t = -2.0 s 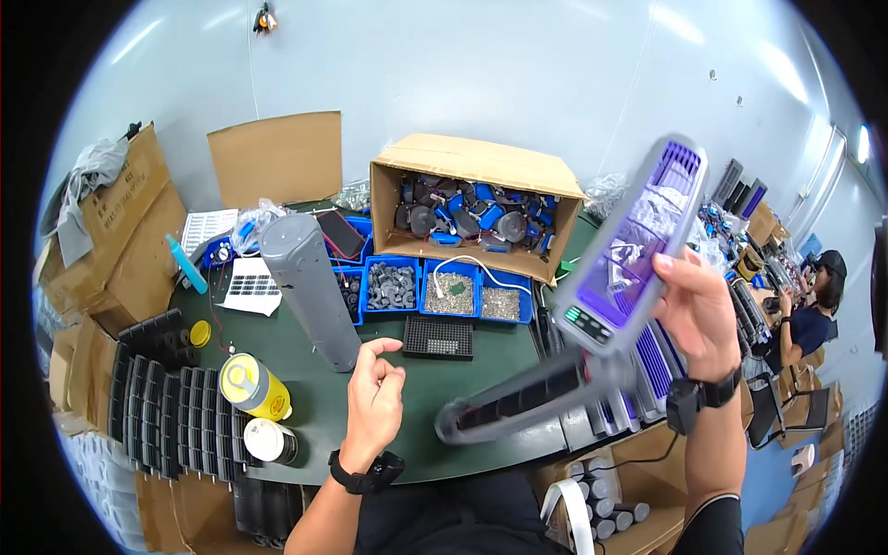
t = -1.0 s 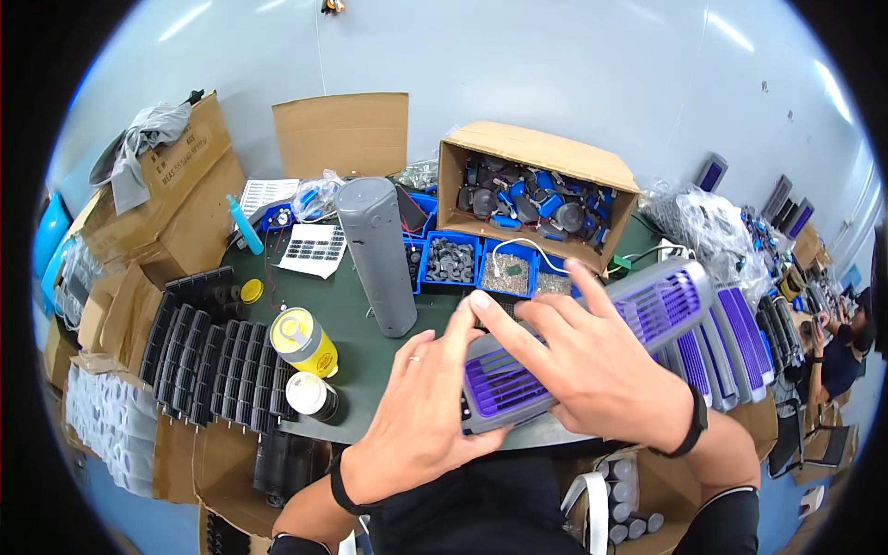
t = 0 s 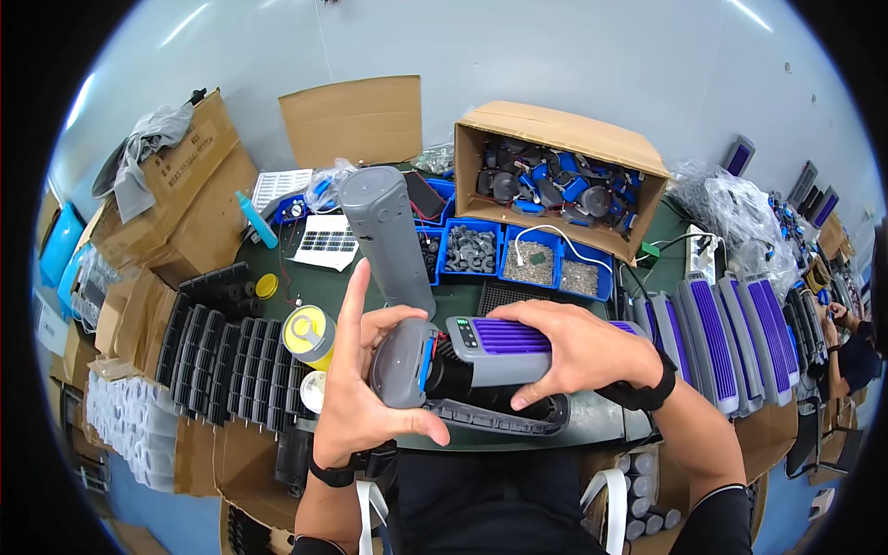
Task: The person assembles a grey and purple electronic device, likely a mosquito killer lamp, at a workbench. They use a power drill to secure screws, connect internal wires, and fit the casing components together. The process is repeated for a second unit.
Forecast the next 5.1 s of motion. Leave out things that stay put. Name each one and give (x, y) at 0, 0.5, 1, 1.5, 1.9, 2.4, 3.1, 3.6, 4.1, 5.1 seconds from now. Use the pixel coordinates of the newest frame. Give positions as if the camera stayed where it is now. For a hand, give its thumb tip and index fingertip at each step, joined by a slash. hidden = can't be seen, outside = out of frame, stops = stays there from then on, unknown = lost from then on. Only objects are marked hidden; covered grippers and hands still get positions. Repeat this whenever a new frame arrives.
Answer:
grey front panel with purple grille: (534, 347) (507, 361) (506, 362) (518, 384) (514, 385) (502, 407) (479, 473) (521, 388) (515, 388) (522, 388)
grey vented rear housing: (465, 393) (434, 357) (450, 362) (456, 380) (455, 386) (482, 436) (486, 439) (519, 362) (517, 361) (518, 369)
left hand: (451, 456)/(358, 267) (477, 448)/(391, 255) (499, 413)/(474, 309) (466, 382)/(458, 343) (465, 384)/(459, 342) (439, 423)/(441, 334) (396, 395)/(395, 373) (449, 324)/(448, 339) (444, 324)/(436, 320) (527, 274)/(525, 273)
right hand: (517, 405)/(494, 319) (489, 443)/(486, 321) (480, 452)/(488, 310) (538, 455)/(550, 357) (526, 454)/(547, 364) (567, 509)/(530, 442) (566, 498)/(590, 420) (596, 323)/(594, 321) (585, 367)/(607, 337) (561, 408)/(567, 409)

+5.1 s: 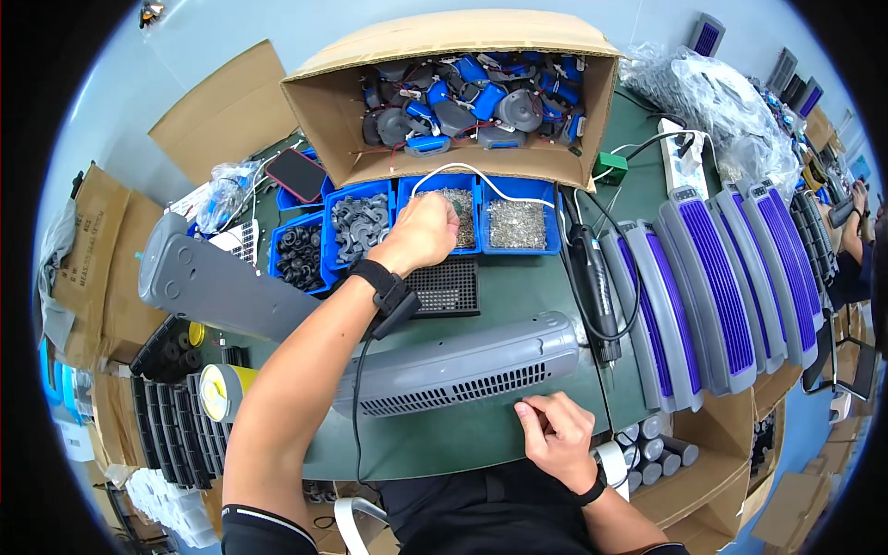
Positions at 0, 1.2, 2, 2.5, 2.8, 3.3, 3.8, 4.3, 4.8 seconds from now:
left hand: (449, 231)/(448, 230) (452, 229)/(453, 228) (496, 441)/(507, 437) (488, 441)/(491, 422) (488, 435)/(486, 418) (476, 434)/(474, 420) (473, 446)/(471, 425) (430, 442)/(423, 426) (419, 458)/(414, 431)
right hand: (523, 404)/(530, 406) (521, 406)/(528, 408) (511, 444)/(515, 429) (499, 447)/(500, 437) (544, 406)/(549, 403) (558, 381)/(563, 373) (482, 448)/(483, 440) (473, 406)/(478, 401) (429, 472)/(421, 458)

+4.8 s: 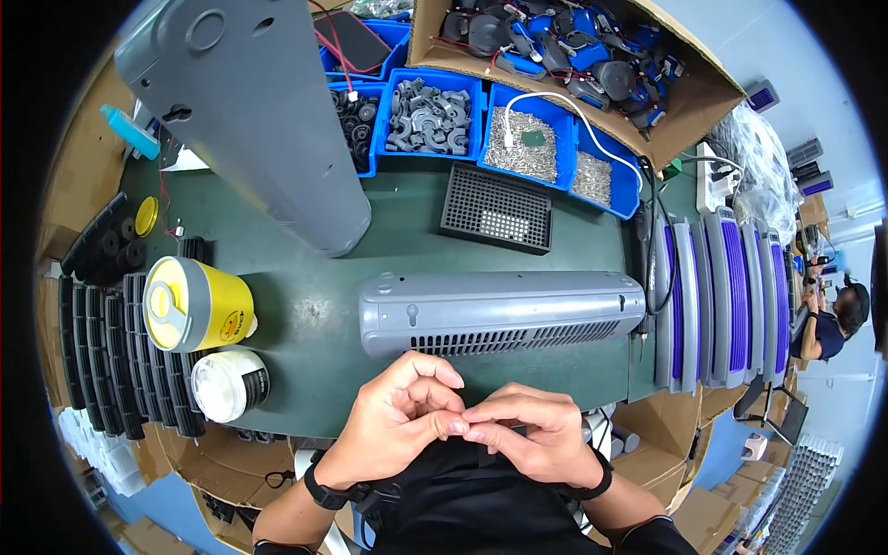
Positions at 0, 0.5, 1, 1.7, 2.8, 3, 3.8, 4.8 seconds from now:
grey front panel with purple grille: (506, 348) (506, 348) (506, 348) (523, 385) stops
grey vented rear housing: (502, 311) (502, 311) (502, 311) (513, 350) stops
left hand: (462, 416)/(455, 380) (422, 418)/(414, 385) (362, 387)/(342, 366) (397, 335)/(379, 302) (405, 333)/(410, 297) (434, 326)/(455, 291) (484, 304)/(514, 278) (504, 302)/(514, 277)
right hand: (471, 433)/(466, 416) (437, 427)/(442, 420) (433, 359)/(433, 354) (490, 412)/(465, 349) (524, 457)/(547, 402) (626, 411)/(631, 381) (587, 380)/(601, 376) (588, 373)/(600, 372)

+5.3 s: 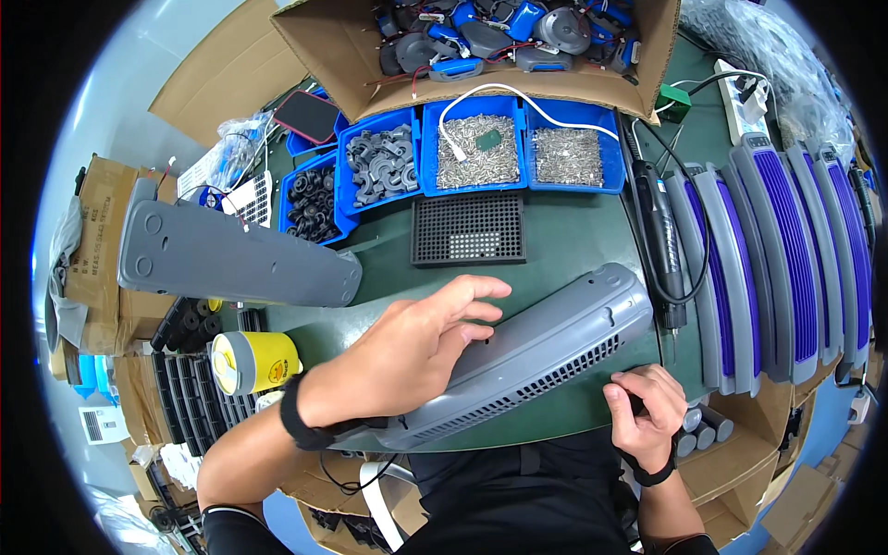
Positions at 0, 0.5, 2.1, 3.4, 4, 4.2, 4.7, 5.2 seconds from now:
grey front panel with purple grille: (524, 400) (524, 400) (519, 395) (541, 362) (530, 361) (524, 362) (521, 365) (532, 387)
grey vented rear housing: (513, 364) (513, 364) (516, 362) (529, 329) (520, 329) (517, 329) (513, 332) (519, 352)
black corded electric screwdriver: (662, 246) (662, 246) (662, 246) (747, 334) (741, 337) (707, 276) (712, 313) (734, 384)
left hand: (479, 338)/(502, 291) (483, 168)/(491, 161) (575, 315)/(570, 273) (500, 399)/(481, 284) (497, 396)/(480, 287) (494, 395)/(476, 288) (496, 391)/(477, 287) (545, 367)/(520, 258)
right hand: (607, 383)/(619, 380) (607, 381)/(620, 383) (610, 377)/(622, 377) (759, 320)/(757, 239) (701, 294)/(746, 273) (642, 253)/(689, 225) (641, 301)/(691, 273) (667, 402)/(741, 321)

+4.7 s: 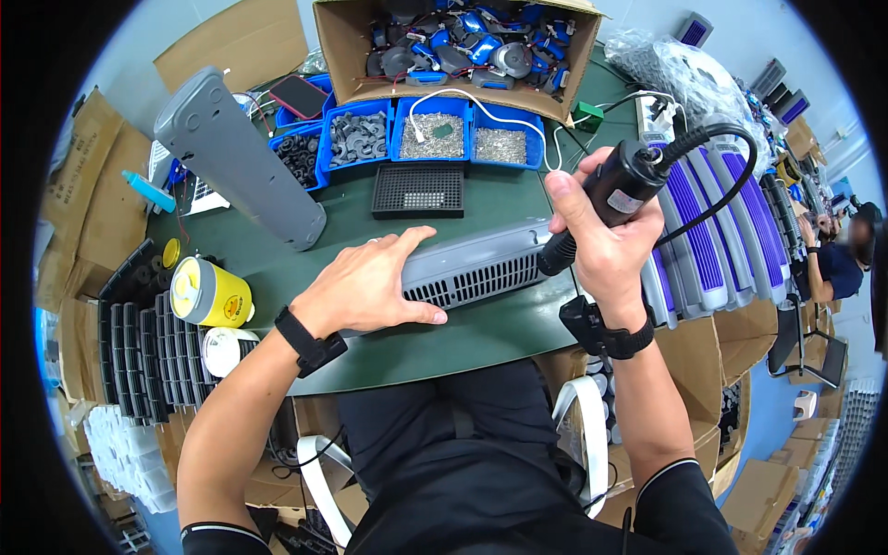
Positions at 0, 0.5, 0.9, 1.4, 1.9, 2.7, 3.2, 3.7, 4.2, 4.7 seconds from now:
grey front panel with purple grille: (458, 304) (470, 302) (457, 310) (452, 312) (449, 314) (469, 311) (435, 335) (552, 278) (557, 278) (488, 315)
grey vented rear housing: (451, 275) (459, 272) (449, 282) (445, 284) (448, 285) (467, 282) (460, 283) (540, 254) (545, 254) (482, 290)
black corded electric screwdriver: (602, 205) (620, 215) (579, 231) (574, 227) (520, 219) (560, 232) (485, 307) (424, 253) (432, 272) (482, 171)
left hand: (437, 319)/(423, 233) (481, 277)/(462, 198) (436, 261)/(418, 235) (438, 258)/(415, 235) (433, 261)/(414, 235) (448, 251)/(418, 238) (427, 252)/(429, 245) (434, 248)/(439, 243) (435, 244)/(435, 248) (405, 257)/(400, 243)
right hand: (546, 179)/(578, 170) (563, 183)/(598, 151) (510, 210)/(551, 180) (490, 207)/(536, 177) (443, 209)/(490, 190) (465, 219)/(511, 177) (405, 314)/(456, 258) (345, 270)/(385, 231) (353, 294)/(382, 253) (350, 181)/(408, 115)

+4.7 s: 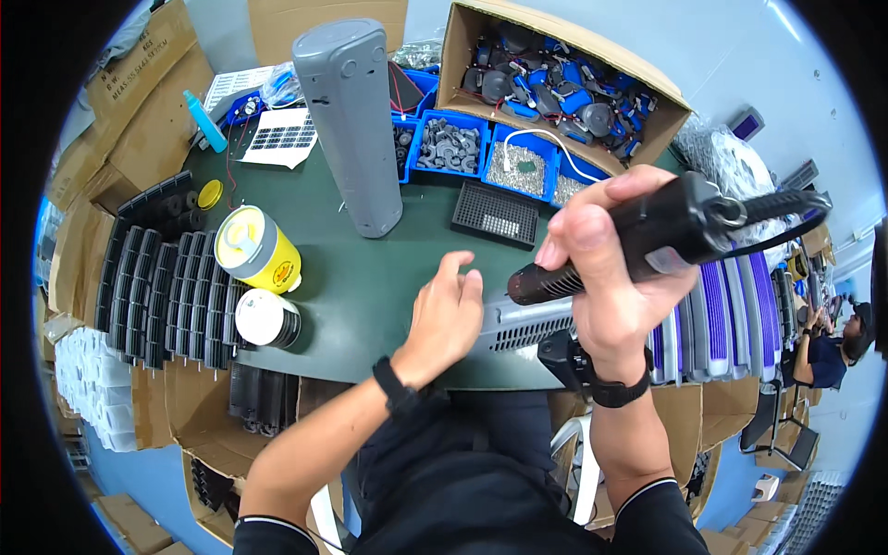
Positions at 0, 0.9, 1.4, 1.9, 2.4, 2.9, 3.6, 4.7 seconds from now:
grey front panel with purple grille: (534, 344) (507, 348) (507, 347) (509, 358) (497, 359) (496, 360) (490, 368) (488, 369)
grey vented rear housing: (534, 321) (501, 329) (504, 324) (501, 329) (491, 331) (490, 331) stops
black corded electric screwdriver: (631, 240) (524, 247) (528, 241) (605, 227) (580, 247) (576, 253) (654, 255) (671, 262)
left hand: (473, 274)/(466, 259) (461, 306)/(459, 274) (461, 303)/(458, 271) (413, 303)/(402, 273) (419, 311)/(404, 278) (417, 315)/(403, 281) (386, 315)/(380, 280) (383, 320)/(376, 289)
right hand: (553, 215)/(608, 182) (451, 257)/(501, 202) (458, 257)/(497, 212) (579, 210)/(623, 183) (515, 250)/(573, 212) (505, 255)/(565, 218) (629, 235)/(662, 219) (687, 205)/(675, 211)

